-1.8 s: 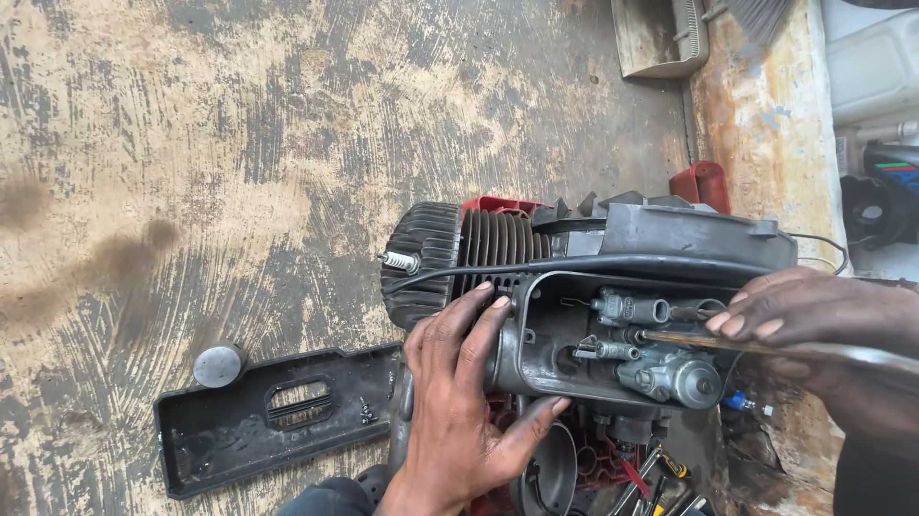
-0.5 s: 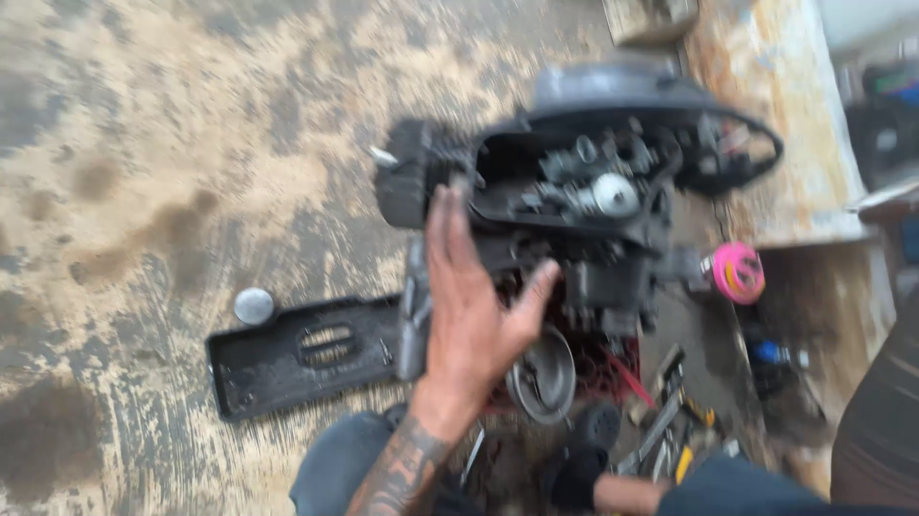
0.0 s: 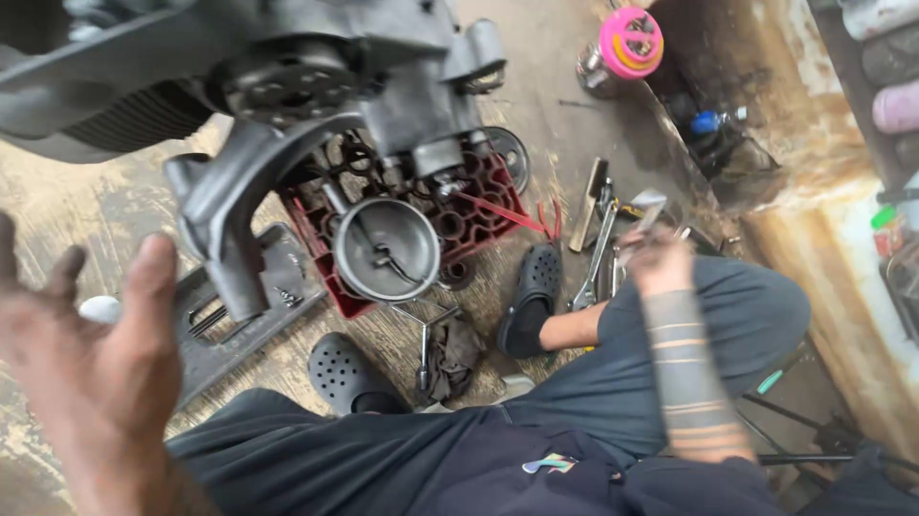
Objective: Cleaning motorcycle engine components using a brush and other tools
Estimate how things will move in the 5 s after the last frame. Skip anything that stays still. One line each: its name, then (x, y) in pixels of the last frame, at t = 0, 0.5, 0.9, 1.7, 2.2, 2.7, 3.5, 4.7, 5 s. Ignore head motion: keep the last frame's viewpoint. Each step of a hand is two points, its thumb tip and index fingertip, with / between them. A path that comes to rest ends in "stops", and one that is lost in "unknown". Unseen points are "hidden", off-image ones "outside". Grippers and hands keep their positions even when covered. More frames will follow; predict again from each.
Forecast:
L-shaped metal socket wrench: (646, 222) (562, 196) (527, 224) (542, 128) stops
silver adjustable wrench: (596, 258) (596, 258) (596, 258) (596, 258) (609, 244) (597, 244) (569, 198) (548, 99) (553, 117)
left hand: (156, 236)/(7, 208) (335, 303)/(246, 274) (370, 312)/(311, 266) (386, 321)/(346, 280) (404, 347)/(342, 289) (389, 368)/(323, 315) (377, 351)/(333, 305) (323, 377)/(298, 367) (331, 375)/(301, 357)
right hand: (649, 231)/(651, 218) (569, 218)/(567, 212) (533, 240)/(530, 232) (610, 247)/(617, 241) (582, 268)/(604, 263) (578, 269)/(594, 268) (558, 234)/(569, 230) (550, 130)/(560, 124) (581, 132)/(584, 128)

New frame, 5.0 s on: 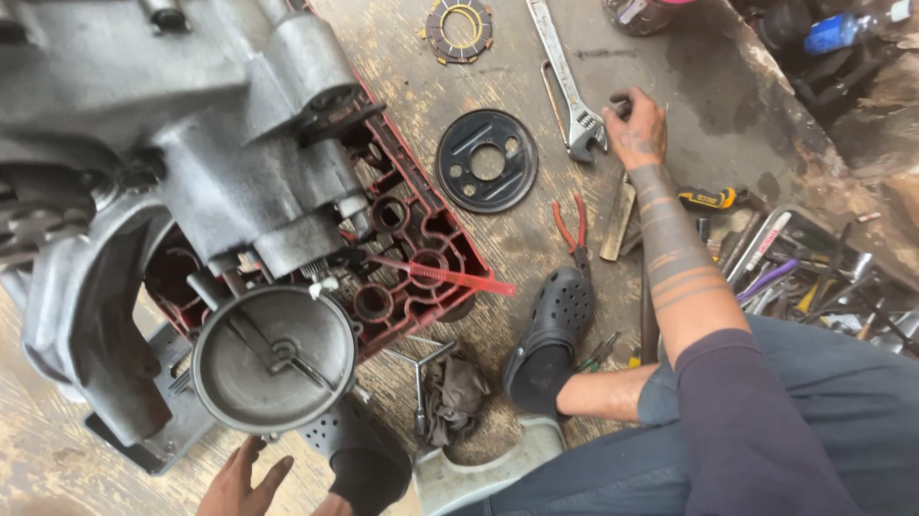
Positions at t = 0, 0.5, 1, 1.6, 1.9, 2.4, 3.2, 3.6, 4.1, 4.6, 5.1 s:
round grey metal engine cover: (274, 358) (274, 358) (274, 358) (274, 358) (274, 358) (274, 358) (274, 358) (274, 357) (230, 446) outside outside
left hand: (291, 460)/(266, 431) (290, 482)/(261, 433) outside/(254, 469) outside/(231, 483) outside outside (202, 512)/(205, 475) (254, 425)/(240, 390) outside/(205, 466) outside outside
right hand: (605, 110)/(611, 102) (547, 239)/(552, 232) (425, 323)/(449, 288) (486, 303)/(500, 283) (457, 338)/(461, 332) (425, 383)/(435, 384) (466, 376)/(463, 352) (599, 426)/(592, 408) (630, 422)/(621, 410) (564, 413)/(558, 400) (558, 397)/(551, 382)

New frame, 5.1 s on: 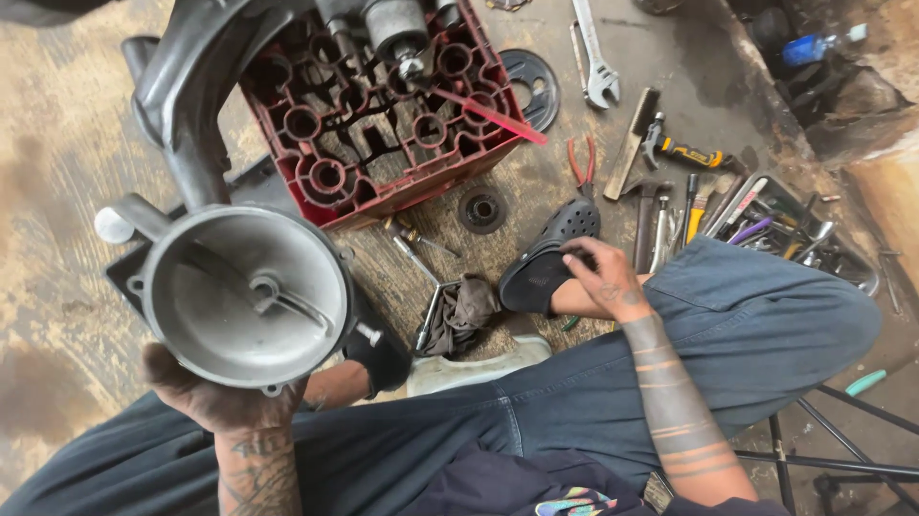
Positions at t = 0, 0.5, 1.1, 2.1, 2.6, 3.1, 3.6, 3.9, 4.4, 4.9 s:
round grey metal engine cover: (246, 297) (213, 306) (295, 287) (404, 245) (379, 203) (418, 179) (427, 213) (422, 207) (369, 184) (366, 178)
red toothbrush: (488, 113) (488, 113) (482, 111) (443, 244) (495, 123) (521, 122) (499, 163) (490, 157) (425, 179) (449, 162)
left hand: (149, 345)/(190, 261) (127, 329)/(176, 246) (176, 302)/(246, 248) (293, 240)/(361, 209) (277, 202)/(335, 169) (345, 147)/(403, 125) (357, 172)/(416, 160) (361, 185)/(408, 167) (332, 183)/(343, 169) (334, 171)/(325, 150)
right hand: (565, 259)/(560, 250) (570, 234)/(567, 222) (509, 134)/(515, 101) (451, 237)/(471, 222) (511, 134)/(536, 128) (534, 126)/(548, 121) (519, 162)/(537, 154) (513, 164)/(526, 161) (477, 205)/(462, 179) (494, 173)/(477, 158)

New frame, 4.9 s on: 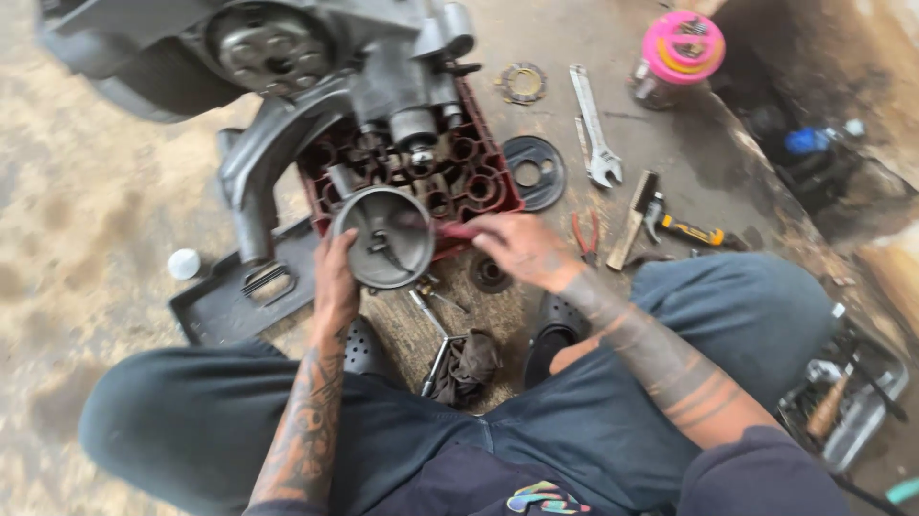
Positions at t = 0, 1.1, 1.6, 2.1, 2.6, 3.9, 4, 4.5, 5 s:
round grey metal engine cover: (383, 238) (420, 261) (389, 235) (402, 253) (405, 261) (372, 245) (380, 249) (405, 259) (402, 257)
red toothbrush: (448, 229) (436, 252) (451, 262) (474, 239) (427, 273) (446, 269) (459, 233) (432, 272) (462, 248)
left hand: (355, 232)/(350, 215) (368, 231)/(391, 236) (346, 233)/(346, 222) (373, 240)/(366, 225) (369, 239)/(381, 239) (333, 224)/(331, 213) (343, 229)/(340, 219) (369, 235)/(370, 225) (368, 233)/(363, 218)
right hand: (479, 240)/(467, 227) (472, 243)/(463, 239) (488, 249)/(478, 242) (505, 234)/(499, 229) (465, 259)/(463, 262) (483, 251)/(479, 257) (488, 234)/(483, 235) (466, 260)/(465, 257) (496, 245)/(491, 246)

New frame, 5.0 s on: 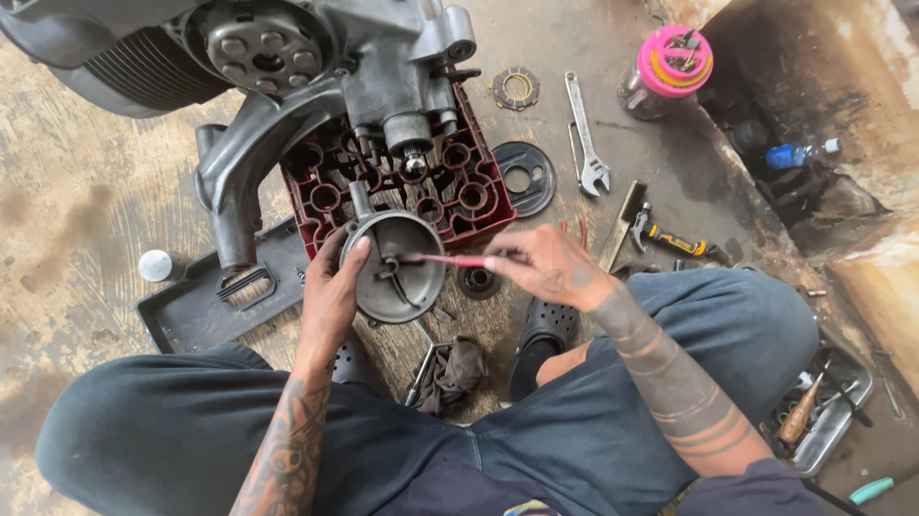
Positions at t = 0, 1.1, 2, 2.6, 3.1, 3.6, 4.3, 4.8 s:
round grey metal engine cover: (393, 267) (390, 268) (408, 287) (401, 275) (402, 271) (404, 273) (414, 285) (431, 298)
red toothbrush: (457, 259) (457, 290) (448, 274) (453, 267) (452, 254) (444, 269) (452, 263) (484, 247)
left hand: (358, 242)/(353, 225) (355, 242)/(352, 227) (380, 248)/(384, 240) (372, 248)/(368, 234) (373, 245)/(367, 232) (372, 245)/(372, 233) (381, 250)/(383, 242) (402, 261)/(407, 251)
right hand: (492, 257)/(486, 259) (493, 272)/(500, 281) (478, 263)/(488, 265) (482, 265)/(496, 274) (473, 261)/(484, 267) (471, 260)/(481, 262) (465, 262)/(482, 273) (502, 243)/(517, 227)

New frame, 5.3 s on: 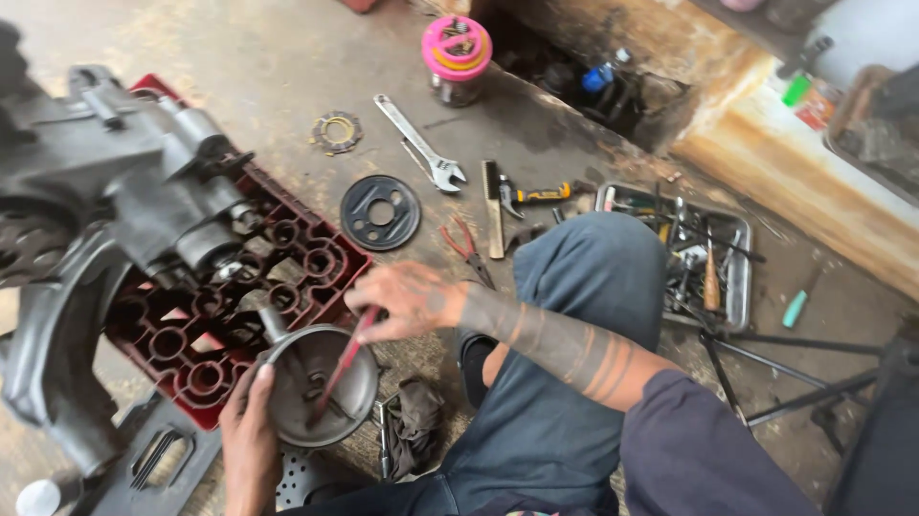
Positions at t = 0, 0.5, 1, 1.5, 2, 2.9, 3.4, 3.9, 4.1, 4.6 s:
round grey metal engine cover: (319, 384) (311, 378) (309, 378) (311, 379) (255, 384) (228, 390) (235, 384) (215, 382) stops
red toothbrush: (346, 358) (349, 344) (346, 335) (323, 360) (270, 344) (247, 363) (268, 363) (260, 345) (255, 368) (254, 350)
left hand: (266, 368)/(272, 353) (252, 359)/(254, 355) (250, 366)/(264, 354) (257, 359)/(274, 354) (188, 381)/(209, 367) (158, 395)/(169, 382) (167, 382)/(167, 381) (147, 388)/(148, 392) stops
right hand: (359, 332)/(369, 309) (362, 329)/(369, 304) (357, 319)/(370, 293) (329, 342)/(323, 302) (279, 321)/(281, 279) (261, 342)/(281, 310) (283, 339)/(305, 321) (278, 324)/(297, 307) (276, 338)/(294, 326) (281, 325)/(286, 303)

